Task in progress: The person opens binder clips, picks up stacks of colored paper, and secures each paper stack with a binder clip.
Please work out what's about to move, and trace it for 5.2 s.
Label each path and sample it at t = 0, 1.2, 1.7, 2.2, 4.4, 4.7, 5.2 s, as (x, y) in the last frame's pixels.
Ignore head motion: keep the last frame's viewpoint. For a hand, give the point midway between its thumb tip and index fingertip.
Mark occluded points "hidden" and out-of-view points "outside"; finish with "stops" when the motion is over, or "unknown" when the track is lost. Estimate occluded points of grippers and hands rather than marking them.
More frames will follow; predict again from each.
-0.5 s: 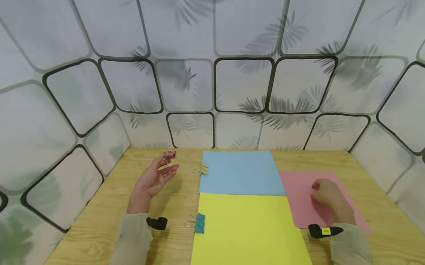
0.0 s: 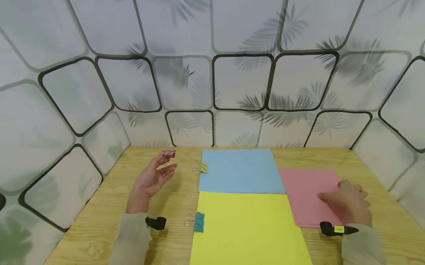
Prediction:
pink binder clip: (169, 154) (168, 155) (168, 154) (168, 155) (185, 162) (193, 165) (209, 175)
stack of pink paper: (315, 197) (319, 197) (319, 198) hidden (305, 176) (287, 173) (263, 174)
left hand: (167, 156) (166, 158) (166, 158) (166, 157) (180, 166) (187, 170) (201, 179)
right hand: (328, 189) (339, 192) (345, 195) unknown

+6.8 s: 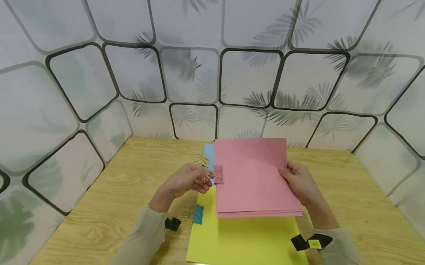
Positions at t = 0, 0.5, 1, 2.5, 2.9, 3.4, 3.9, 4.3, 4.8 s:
pink binder clip: (218, 174) (219, 176) (222, 173) (270, 175) (283, 177) (297, 182) (305, 187) (307, 188) hidden
stack of pink paper: (254, 176) (255, 178) (255, 176) (302, 181) (314, 184) (331, 189) (336, 195) (339, 195) hidden
left hand: (212, 176) (212, 175) (214, 169) (258, 174) (271, 176) (282, 181) (291, 184) (293, 186) unknown
right hand: (278, 163) (278, 168) (281, 167) (328, 174) (339, 178) (354, 183) (362, 188) (362, 189) unknown

